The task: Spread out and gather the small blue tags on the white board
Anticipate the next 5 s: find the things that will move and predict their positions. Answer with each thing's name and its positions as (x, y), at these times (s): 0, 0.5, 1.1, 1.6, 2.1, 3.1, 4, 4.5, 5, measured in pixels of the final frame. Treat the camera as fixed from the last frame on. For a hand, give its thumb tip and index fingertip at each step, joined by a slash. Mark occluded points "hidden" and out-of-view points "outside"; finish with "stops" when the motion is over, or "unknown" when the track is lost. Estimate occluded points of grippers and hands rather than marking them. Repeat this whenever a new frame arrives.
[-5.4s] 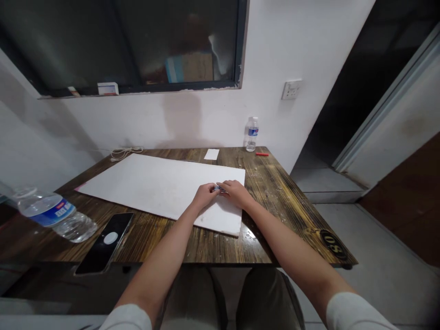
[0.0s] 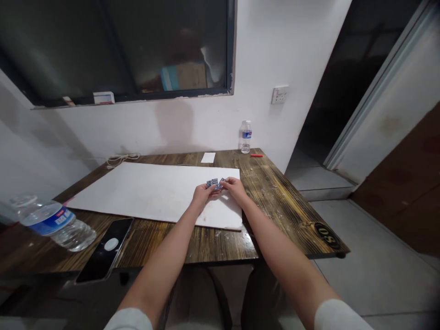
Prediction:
right hand: (219, 182)/(224, 185) (221, 187)/(224, 182) (219, 182)/(221, 184) (227, 184)/(228, 187) (219, 184)/(221, 184) (226, 178)/(226, 181) (217, 185)/(219, 186) (220, 180)/(219, 181) (229, 182)/(228, 182)

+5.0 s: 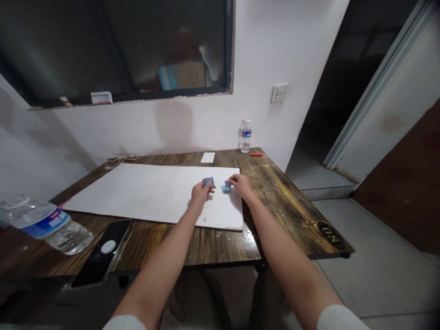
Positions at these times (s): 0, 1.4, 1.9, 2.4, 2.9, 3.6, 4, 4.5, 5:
right hand: (229, 181)/(228, 182) (232, 180)/(230, 177) (220, 181)/(224, 182) (223, 189)/(228, 187) (226, 186)/(228, 185) (222, 180)/(223, 180) (229, 189)/(233, 185) (231, 183)/(233, 181) (223, 179)/(224, 179)

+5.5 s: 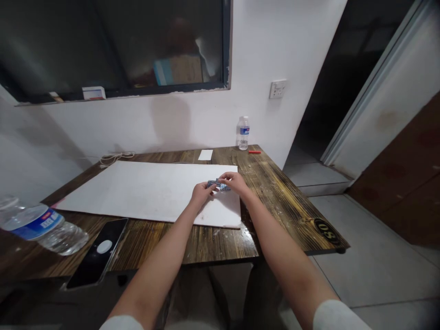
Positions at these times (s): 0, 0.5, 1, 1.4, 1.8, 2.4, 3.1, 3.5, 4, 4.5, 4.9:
small blue tag: hidden hidden hidden hidden hidden hidden hidden hidden (219, 182) (217, 194) (217, 194)
left hand: (217, 185)/(217, 188) (216, 184)/(215, 187) (216, 183)/(215, 186) (216, 183)/(214, 184) (215, 183)/(211, 184) (214, 182)/(211, 184) (218, 186)/(214, 187) (217, 183)/(217, 183) (211, 179)/(210, 179) (214, 182)/(211, 184) (216, 183)/(214, 183)
right hand: (218, 179)/(220, 180) (227, 169)/(229, 170) (229, 169)/(231, 170) (229, 168)/(230, 171) (228, 180)/(230, 183) (220, 187)/(227, 179) (213, 182)/(215, 183) (214, 179)/(217, 181) (216, 179)/(220, 178) (213, 183)/(216, 182) (214, 180)/(217, 183)

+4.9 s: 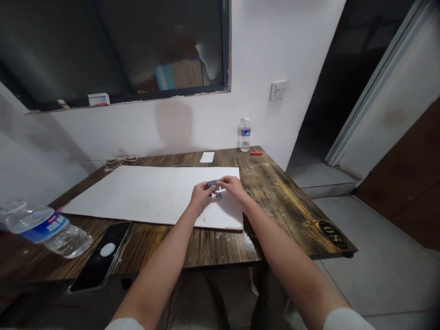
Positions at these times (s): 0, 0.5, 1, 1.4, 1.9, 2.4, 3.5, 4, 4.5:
stack of small blue tags: (212, 184) (209, 183) (206, 182) (207, 182) (210, 184) (203, 182) (213, 184) (205, 183) (205, 183)
left hand: (218, 185)/(216, 185) (217, 184)/(213, 184) (212, 182)/(208, 182) (213, 183)/(209, 183) (219, 187)/(214, 188) (209, 181)/(208, 181) (218, 186)/(218, 186) (213, 183)/(211, 185) (213, 184)/(210, 186)
right hand: (216, 182)/(219, 185) (220, 177)/(222, 182) (220, 188)/(225, 191) (219, 193)/(223, 195) (217, 182)/(219, 181) (223, 189)/(224, 189) (219, 182)/(220, 184) (222, 191)/(222, 190) (222, 193)/(221, 191)

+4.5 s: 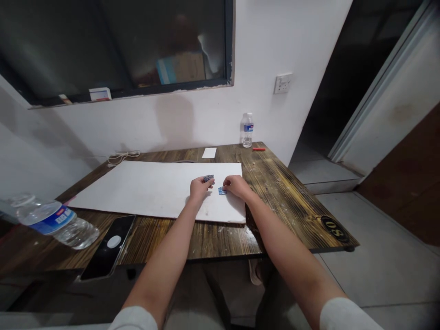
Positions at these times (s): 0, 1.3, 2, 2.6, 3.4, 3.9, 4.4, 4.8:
right hand: (224, 188)/(223, 186) (226, 181)/(227, 178) (224, 188)/(224, 184) (229, 190)/(229, 186) (223, 188)/(223, 183) (220, 190)/(218, 187) (217, 181)/(218, 179) (217, 179)/(219, 178)

